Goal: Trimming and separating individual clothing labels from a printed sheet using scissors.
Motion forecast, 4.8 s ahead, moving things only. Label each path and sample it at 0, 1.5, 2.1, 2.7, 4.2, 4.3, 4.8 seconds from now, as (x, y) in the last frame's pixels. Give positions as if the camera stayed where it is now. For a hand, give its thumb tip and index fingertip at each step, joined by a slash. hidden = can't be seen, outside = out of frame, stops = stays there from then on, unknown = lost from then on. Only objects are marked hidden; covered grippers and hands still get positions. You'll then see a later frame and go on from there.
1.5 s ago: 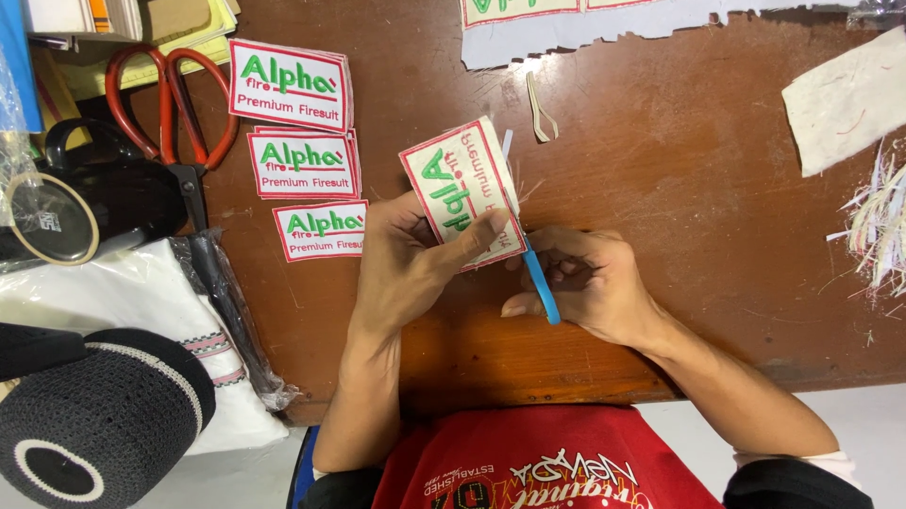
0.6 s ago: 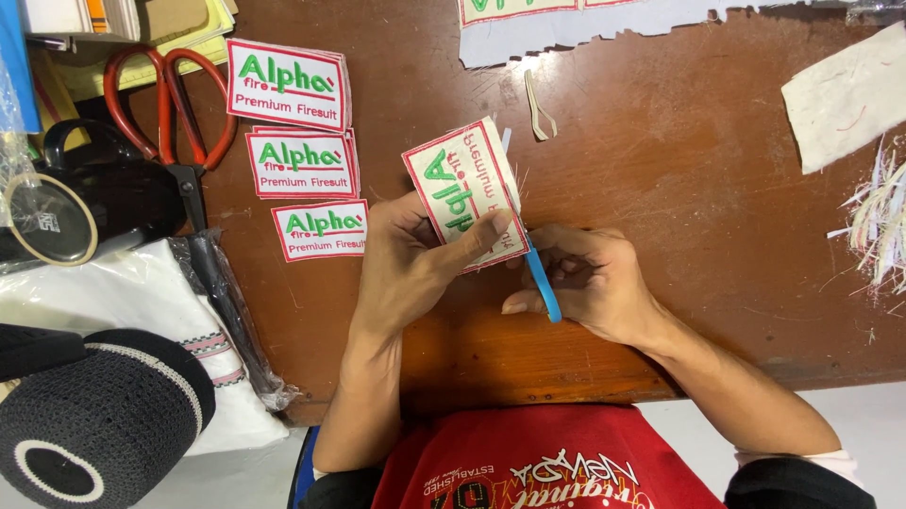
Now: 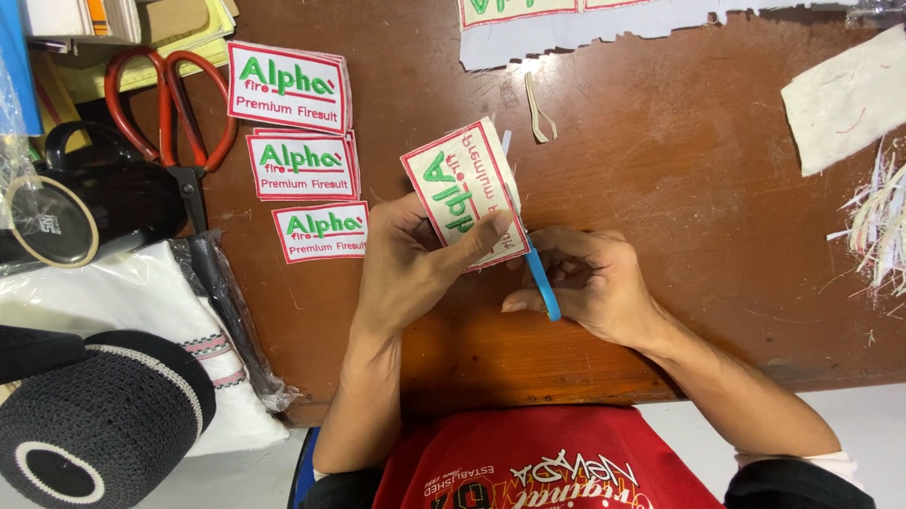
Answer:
red-bordered Alpha fabric label: (466, 194) (469, 207) (473, 209) (473, 207) (477, 221) stops

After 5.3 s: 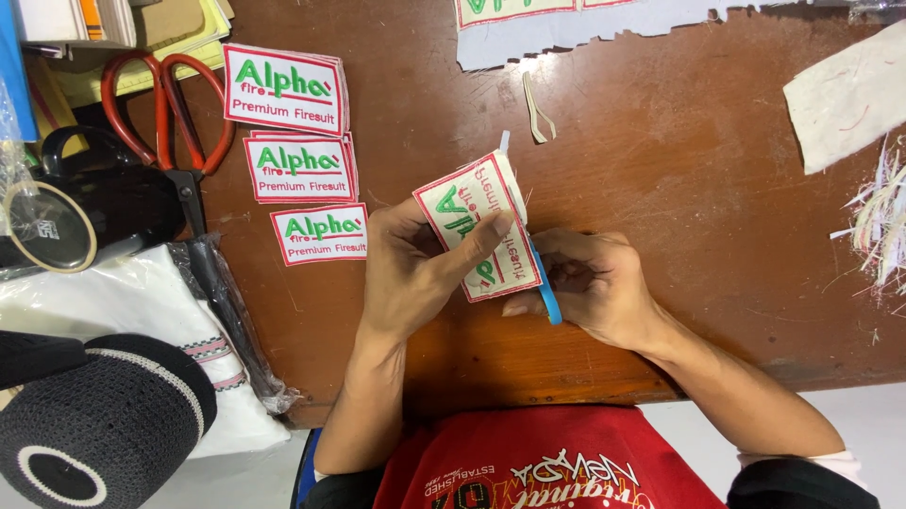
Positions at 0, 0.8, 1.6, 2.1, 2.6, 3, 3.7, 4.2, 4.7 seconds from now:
red-bordered Alpha fabric label: (477, 226) (478, 235) (481, 236) (488, 240) (488, 243) (489, 243) (487, 248) (491, 251) (495, 256)
right hand: (498, 309)/(514, 267) (497, 308)/(514, 268) (496, 307)/(515, 267) (500, 306)/(517, 261) (502, 304)/(519, 260) (506, 298)/(524, 257) (511, 292)/(522, 263) (515, 291)/(524, 261) (519, 285)/(524, 259)

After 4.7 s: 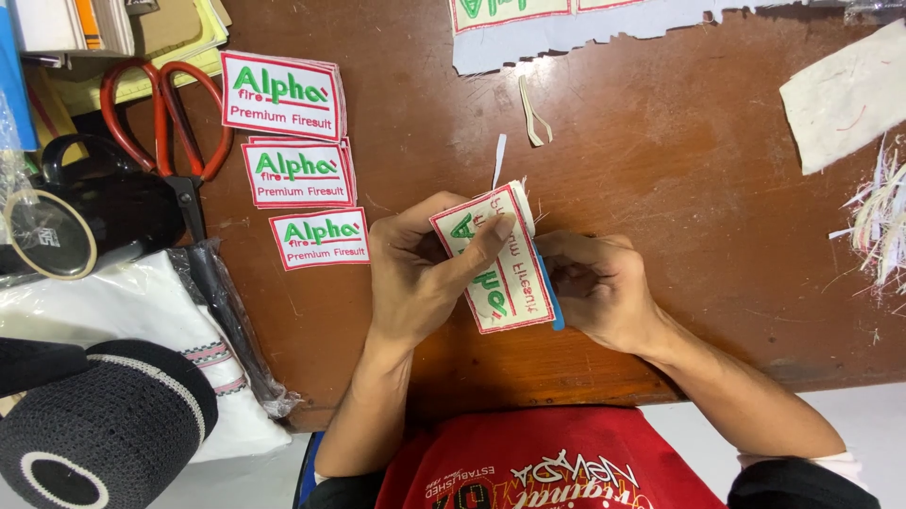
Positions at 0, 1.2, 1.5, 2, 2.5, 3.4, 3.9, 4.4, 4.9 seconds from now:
small blue-handled scissors: (545, 271) (549, 270) (549, 270) (541, 269) (540, 268) (541, 265) (540, 261) (541, 260) (554, 238)
right hand: (518, 287)/(523, 261) (519, 289)/(527, 256) (517, 291)/(525, 258) (513, 292)/(521, 266) (513, 293)/(522, 265) (514, 293)/(520, 261) (515, 291)/(521, 260) (517, 290)/(523, 259) (517, 286)/(531, 240)

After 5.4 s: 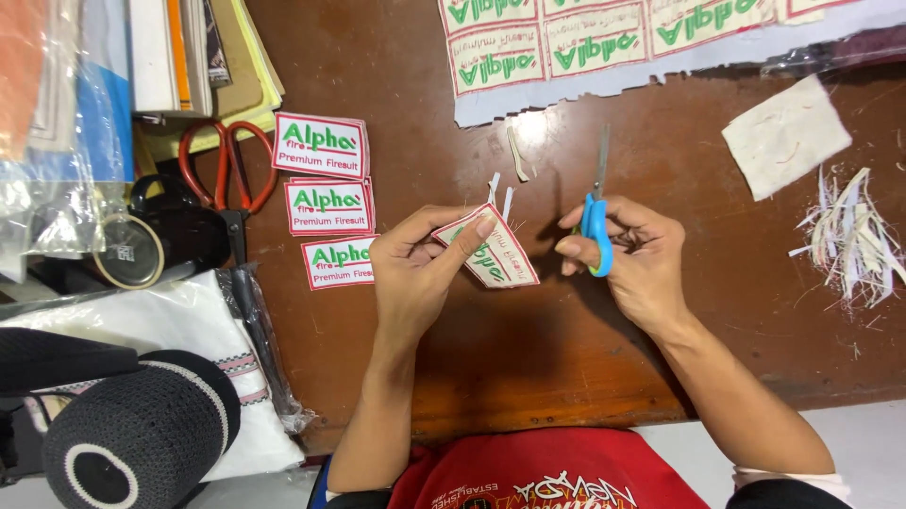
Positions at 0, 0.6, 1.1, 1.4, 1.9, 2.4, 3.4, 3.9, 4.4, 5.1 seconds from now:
red-bordered Alpha fabric label: (488, 249) (483, 276) (485, 272) (523, 246) (540, 213) (556, 218) (508, 229) (481, 272) (464, 259) (466, 258)
small blue-handled scissors: (596, 209) (537, 266) (533, 259) (584, 223) (619, 198) (632, 200) (610, 200) (566, 235) (530, 267) (531, 262)
left hand: (488, 227)/(480, 210) (498, 236)/(491, 218) (498, 235)/(493, 222) (506, 249)/(508, 258) (539, 268)/(551, 272) (534, 260)/(495, 169) (529, 247)/(504, 219) (516, 252)/(516, 238) (490, 224)/(487, 211) (488, 221)/(485, 211)
right hand: (557, 239)/(567, 218) (518, 313)/(517, 268) (514, 306)/(517, 267) (545, 254)/(553, 223) (570, 226)/(582, 205) (576, 222)/(601, 193) (560, 231)/(581, 199) (535, 279)/(541, 240) (509, 314)/(503, 265) (509, 310)/(506, 271)

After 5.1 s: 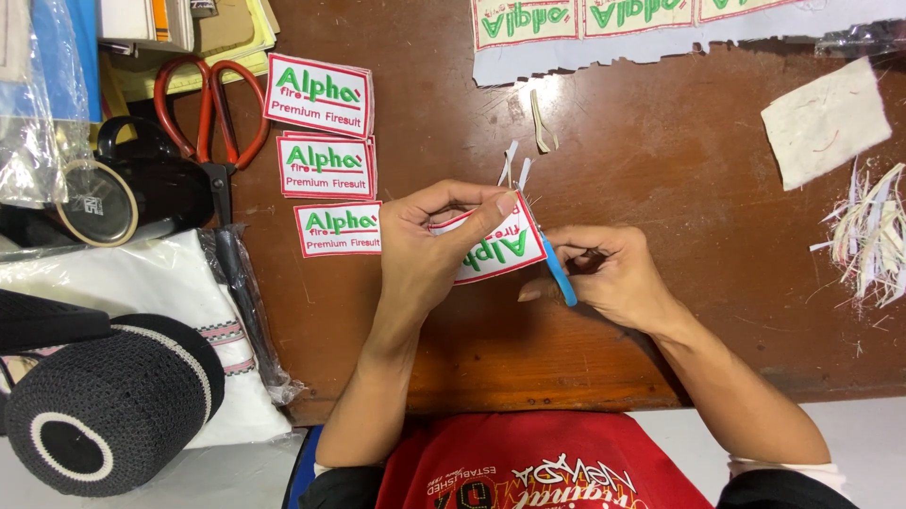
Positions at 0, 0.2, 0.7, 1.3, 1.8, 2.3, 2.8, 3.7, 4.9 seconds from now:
red-bordered Alpha fabric label: (484, 240) (484, 239) (480, 237) (511, 251) (510, 249) (509, 252) (503, 247) (506, 228) (515, 270)
small blue-handled scissors: (548, 247) (548, 246) (548, 253) (615, 194) (633, 186) (655, 179) (652, 175) (624, 193) (606, 251)
left hand: (512, 201)/(508, 189) (511, 203)/(506, 188) (508, 197)/(501, 186) (550, 226)/(551, 214) (545, 223)/(549, 214) (543, 220)/(547, 213) (536, 219)/(537, 213) (525, 195)/(525, 174) (532, 215)/(534, 213)
right hand: (522, 297)/(520, 255) (522, 291)/(523, 253) (529, 301)/(527, 257) (557, 222)/(584, 191) (570, 207)/(601, 178) (589, 194)/(623, 171) (578, 199)/(606, 176) (561, 217)/(592, 191) (593, 309)/(607, 279)

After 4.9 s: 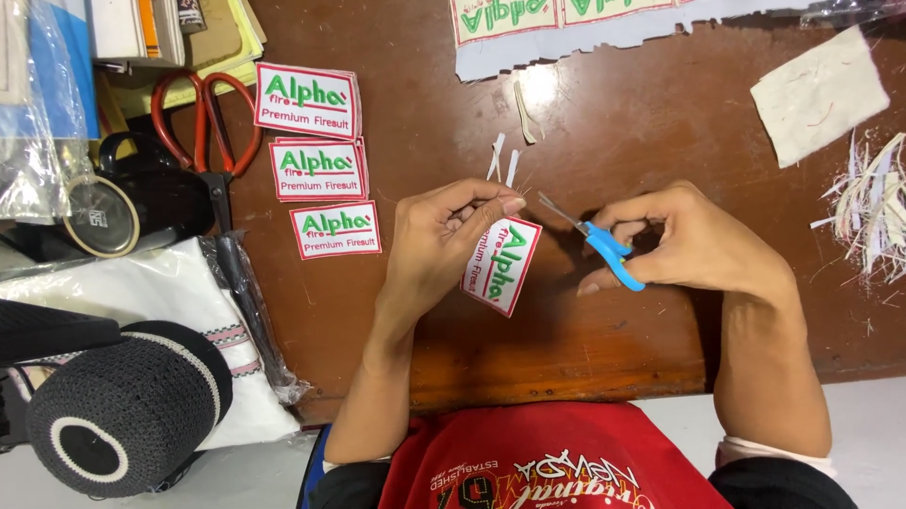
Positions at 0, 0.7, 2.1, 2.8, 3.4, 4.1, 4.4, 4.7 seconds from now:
red-bordered Alpha fabric label: (501, 260) (525, 278) (552, 252) (562, 217) (554, 226) (553, 221) (550, 222) (548, 227)
small blue-handled scissors: (595, 238) (603, 260) (589, 231) (629, 171) (611, 184) (618, 176) (613, 180) (610, 184)
left hand: (515, 205)/(518, 203) (529, 222)/(538, 224) (503, 183)/(515, 176) (497, 185)/(500, 183) (485, 179)/(503, 181) (517, 204)/(522, 167) (495, 183)/(511, 178) (538, 215)/(540, 186)
right hand: (584, 296)/(598, 266) (604, 320)/(607, 293) (553, 263)/(560, 224) (576, 210)/(601, 169) (567, 227)/(588, 186) (573, 217)/(600, 177) (570, 216)/(596, 175) (567, 222)/(591, 180)

